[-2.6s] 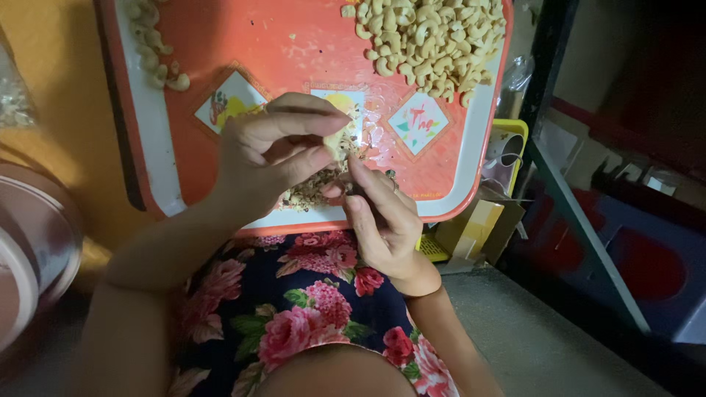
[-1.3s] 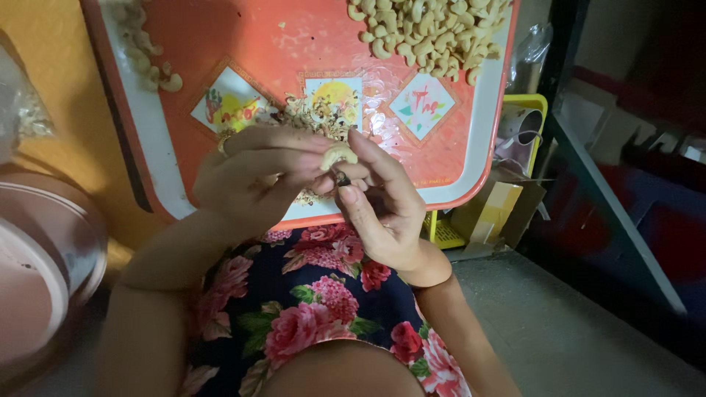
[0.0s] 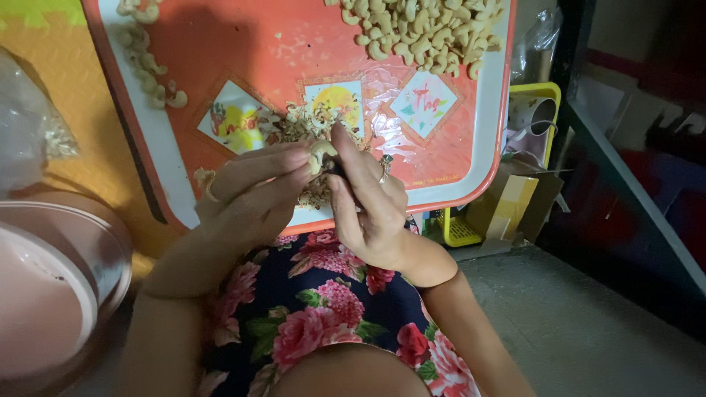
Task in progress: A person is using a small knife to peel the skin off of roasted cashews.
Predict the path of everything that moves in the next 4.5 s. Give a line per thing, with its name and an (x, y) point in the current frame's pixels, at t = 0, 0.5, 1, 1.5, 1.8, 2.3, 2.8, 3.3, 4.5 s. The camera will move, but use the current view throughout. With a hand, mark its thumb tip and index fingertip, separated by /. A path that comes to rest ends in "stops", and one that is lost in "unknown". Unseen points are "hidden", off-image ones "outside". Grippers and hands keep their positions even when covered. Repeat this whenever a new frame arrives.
small knife: (332, 165) (327, 153) (320, 152) (338, 159) (325, 161) (327, 155) (321, 150) (334, 136) (343, 150)
cashew nut: (320, 153) (314, 143) (309, 144) (301, 139) (304, 145) (313, 146) (305, 142) (303, 133) (308, 137)
left hand: (310, 178)/(311, 172) (305, 170)/(310, 164) (307, 169)/(308, 157) (287, 149)/(281, 136) (303, 150)/(286, 146) (308, 155)/(295, 151) (299, 147)/(292, 137) (290, 131)/(286, 113) (295, 125)/(302, 119)
right hand: (337, 178)/(340, 139) (331, 163)/(340, 125) (333, 158)/(321, 128) (347, 168)/(336, 129) (329, 175)/(339, 131) (335, 164)/(339, 134) (333, 158)/(328, 131) (342, 150)/(330, 118) (350, 165)/(339, 130)

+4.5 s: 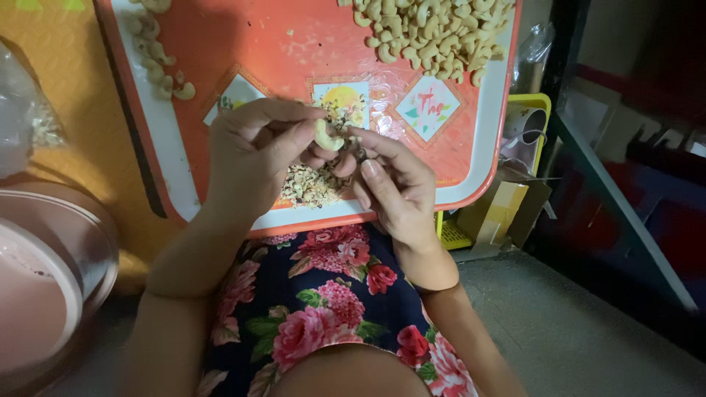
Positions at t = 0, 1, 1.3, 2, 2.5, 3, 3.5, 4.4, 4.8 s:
small knife: (359, 151) (357, 160) (351, 161) (354, 157) (363, 160) (360, 158) (361, 158) (358, 180) (361, 180)
cashew nut: (325, 137) (338, 144) (336, 145) (338, 149) (353, 156) (349, 153) (349, 158) (317, 164) outside
left hand: (313, 124)/(321, 119) (332, 156)/(323, 110) (335, 159)/(321, 114) (338, 165)/(329, 131) (349, 172)/(335, 152) (351, 169)/(339, 144) (347, 171)/(339, 149) (311, 168)/(305, 149) outside
right hand: (366, 166)/(354, 131) (358, 172)/(366, 137) (362, 168)/(350, 145) (359, 171)/(365, 136) (365, 171)/(376, 136) (360, 170)/(375, 133) (362, 167)/(362, 135) (351, 186)/(344, 163) (360, 190)/(352, 165)

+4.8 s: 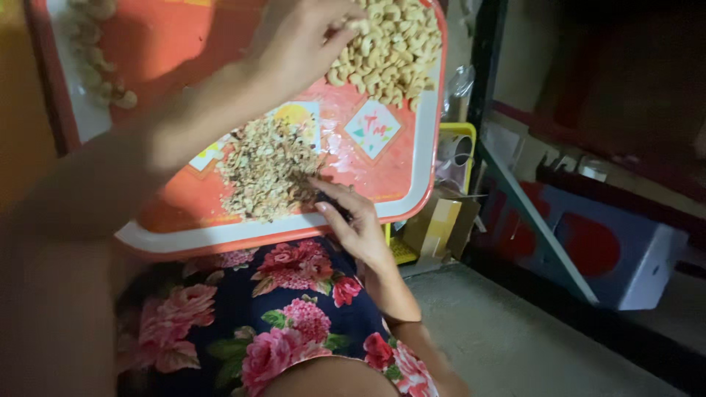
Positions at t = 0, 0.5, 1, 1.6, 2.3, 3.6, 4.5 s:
small knife: (320, 195) (320, 194) (312, 196) (339, 205) (312, 206) (321, 198) (321, 195)
cashew nut: hidden hidden hidden (292, 175) (300, 191) (305, 176) (310, 179)
right hand: (319, 204)/(311, 181) (322, 203)/(318, 180) (310, 206)/(305, 181) (343, 216)/(342, 180) (327, 212)/(318, 194) (326, 209)/(330, 179) (328, 205)/(331, 175)

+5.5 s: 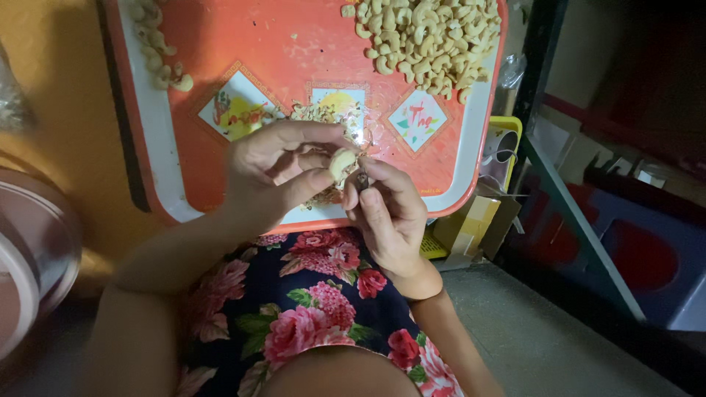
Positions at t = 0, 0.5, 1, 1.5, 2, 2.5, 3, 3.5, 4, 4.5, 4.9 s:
small knife: (362, 180) (358, 188) (354, 188) (356, 188) (364, 185) (354, 188) (355, 187) (372, 182) (355, 183) (366, 181) (367, 196)
left hand: (336, 176)/(338, 140) (332, 176)/(347, 157) (340, 181)/(340, 145) (339, 187)/(335, 156) (333, 184)/(333, 149) (337, 188)/(330, 135) (338, 185)/(330, 129) (336, 173)/(335, 121) (335, 180)/(332, 130) (340, 182)/(332, 133) (354, 191)/(342, 149)

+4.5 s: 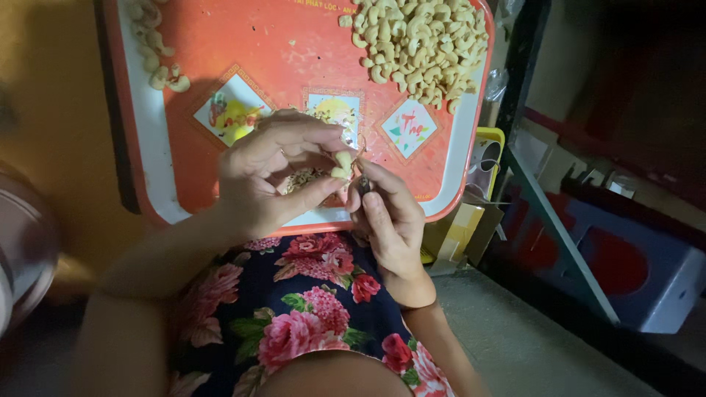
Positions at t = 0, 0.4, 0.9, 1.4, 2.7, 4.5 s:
small knife: (364, 184) (365, 199) (363, 212) (357, 214) (371, 205) (367, 193)
cashew nut: (342, 165) (345, 176) (342, 186) (346, 191) (347, 164) (162, 27)
left hand: (341, 185)/(336, 137) (354, 194)/(345, 153) (357, 205)/(348, 166) (358, 213)/(346, 172) (334, 171)/(343, 146) (138, 5)/outside
right hand: (371, 200)/(365, 161) (371, 212)/(367, 173) (369, 222)/(366, 197) (362, 222)/(359, 200) (377, 216)/(371, 177) (371, 201)/(369, 169)

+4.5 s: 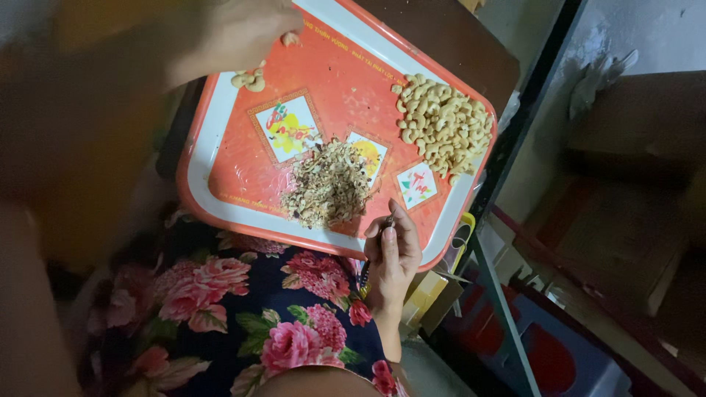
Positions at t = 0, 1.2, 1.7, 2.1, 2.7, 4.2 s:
small knife: (388, 223) (383, 221) (377, 219) (387, 226) (372, 228) (378, 223)
cashew nut: hidden hidden (348, 133) (378, 199) (369, 208) (364, 200)
left hand: (256, 22)/(283, 24) (246, 54)/(243, 56) (341, 143)/(351, 119) (369, 199)/(388, 188) (362, 200)/(377, 198) (362, 192)/(381, 184)
right hand: (390, 230)/(395, 203) (384, 228)/(388, 201) (378, 228)/(382, 198) (391, 239)/(405, 202) (377, 236)/(383, 210) (385, 232)/(385, 203)

